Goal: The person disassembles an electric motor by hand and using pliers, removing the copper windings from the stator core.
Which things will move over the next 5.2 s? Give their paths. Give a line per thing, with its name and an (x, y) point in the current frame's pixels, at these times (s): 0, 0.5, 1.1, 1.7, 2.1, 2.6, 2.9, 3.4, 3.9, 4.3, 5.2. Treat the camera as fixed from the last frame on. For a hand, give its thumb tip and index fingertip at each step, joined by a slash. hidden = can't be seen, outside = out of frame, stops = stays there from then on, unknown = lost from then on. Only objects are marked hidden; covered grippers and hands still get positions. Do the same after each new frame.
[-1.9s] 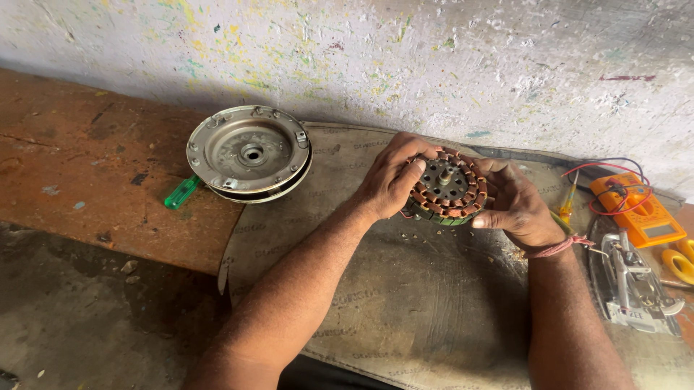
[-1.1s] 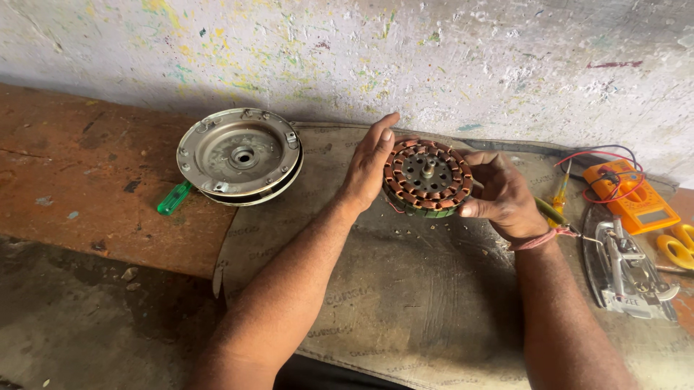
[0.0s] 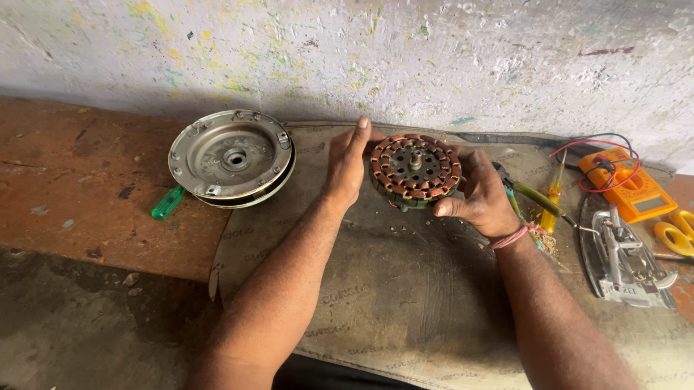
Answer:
motor stator with copper windings: (414, 171) (407, 164) (411, 163) (407, 164) (411, 181) stops
left hand: (361, 127)/(381, 142) (354, 121)/(362, 135) (364, 123)/(374, 124) (383, 135)/(381, 123) (392, 147)/(399, 144) (391, 148)/(400, 153) (393, 149)/(400, 158) (395, 149)/(402, 157) (395, 150)/(399, 158) (393, 151)/(401, 160) (381, 140)/(402, 150)
right hand: (439, 210)/(445, 151) (445, 188)/(456, 165) (447, 189)/(461, 152) (450, 185)/(462, 155) (443, 221)/(439, 148) (444, 224)/(438, 149) (445, 225)/(439, 149) (446, 227)/(436, 150) (447, 228)/(438, 151) (446, 227)/(437, 150) (445, 222)/(438, 148)

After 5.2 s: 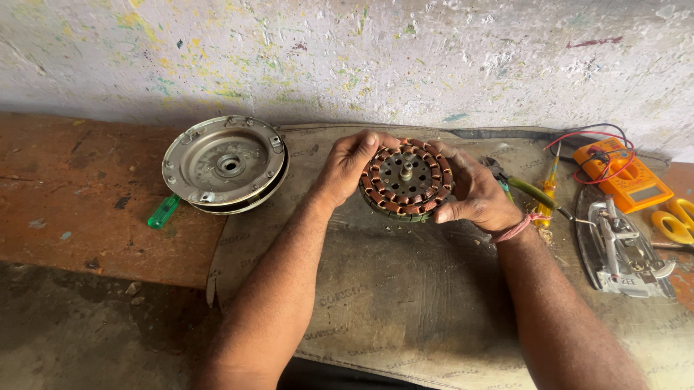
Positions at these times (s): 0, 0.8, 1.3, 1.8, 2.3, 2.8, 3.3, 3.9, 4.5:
motor stator with copper windings: (406, 178) (408, 171) (412, 167) (414, 167) (416, 166) (420, 165) (420, 164) (431, 169) (430, 173)
left hand: (371, 139)/(394, 147) (357, 126)/(372, 122) (381, 199)/(387, 105) (407, 212)/(387, 106) (414, 212)/(388, 103) (417, 216)/(397, 108) (419, 218)/(396, 107) (436, 221)/(421, 127) (437, 222)/(443, 143)
right hand: (439, 218)/(430, 144) (438, 213)/(435, 141) (436, 207)/(438, 143) (443, 208)/(438, 143) (450, 207)/(436, 136) (451, 205)/(442, 130) (468, 195)/(443, 128) (473, 183)/(443, 127) (480, 164)/(435, 127)

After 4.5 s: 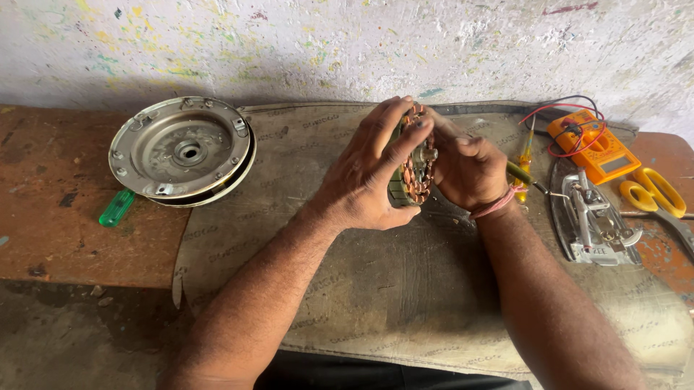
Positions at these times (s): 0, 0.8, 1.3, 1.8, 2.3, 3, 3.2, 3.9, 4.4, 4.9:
motor stator with copper windings: (412, 156) (408, 154) (400, 149) (398, 145) (394, 143) (385, 142) (390, 144) (387, 162) stops
left hand: (420, 207)/(426, 124) (424, 202)/(391, 93) (424, 195)/(372, 84) (411, 187)/(357, 79) (382, 160)/(360, 82) (364, 128)/(365, 119) (355, 118)/(375, 139) (363, 132)/(356, 173) (365, 133)/(357, 176) (354, 128)/(352, 141)
right hand: (465, 145)/(415, 106) (453, 145)/(405, 124) (454, 144)/(407, 127) (458, 143)/(409, 128) (455, 153)/(426, 141) (438, 148)/(418, 153) (439, 132)/(417, 170) (426, 141)/(414, 180) (429, 143)/(413, 181) (427, 141)/(417, 194)

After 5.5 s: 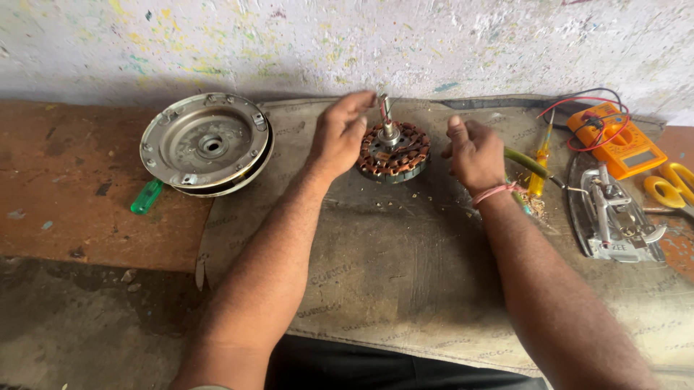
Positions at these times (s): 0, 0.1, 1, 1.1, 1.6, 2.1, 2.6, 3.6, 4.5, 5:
left hand: (367, 120)/(372, 95) (366, 138)/(372, 101) (377, 174)/(371, 120) (381, 174)/(368, 120) (373, 176)/(371, 121) (377, 160)/(371, 120) (377, 188)/(379, 167) (377, 166)/(374, 159) (376, 155)/(372, 156) (377, 156)/(370, 159)
right hand: (454, 118)/(450, 137) (453, 117)/(449, 136) (430, 150)/(433, 150) (432, 149)/(433, 148) (431, 149)/(434, 149) (432, 150)/(434, 149) (432, 149)/(434, 149) (431, 148)/(434, 149) (423, 164)/(419, 149) (423, 156)/(422, 151)

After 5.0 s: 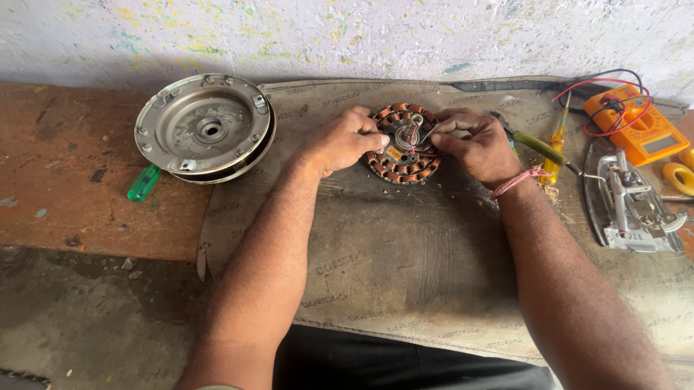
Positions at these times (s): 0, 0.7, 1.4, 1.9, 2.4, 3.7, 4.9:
left hand: (386, 141)/(378, 144) (383, 142)/(378, 146) (381, 146)/(376, 151) (377, 132)/(371, 127) (380, 122)/(378, 114) (377, 113)/(384, 120) (377, 115)/(383, 119)
right hand: (435, 141)/(434, 136) (460, 131)/(451, 129) (427, 159)/(426, 138) (419, 165)/(418, 148) (410, 164)/(418, 145) (416, 161)/(412, 140) (434, 166)/(427, 152)

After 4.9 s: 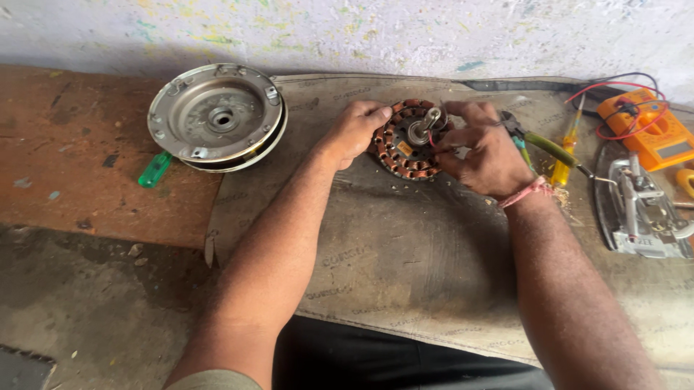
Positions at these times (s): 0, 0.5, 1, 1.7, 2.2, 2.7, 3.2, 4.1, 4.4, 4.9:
right hand: (444, 163)/(438, 149) (441, 150)/(437, 138) (449, 141)/(436, 133) (442, 145)/(433, 132) (442, 141)/(428, 138) (429, 143)/(434, 137) (440, 139)/(434, 130) (431, 142)/(431, 137) (440, 142)/(428, 134) (426, 150)/(435, 141)

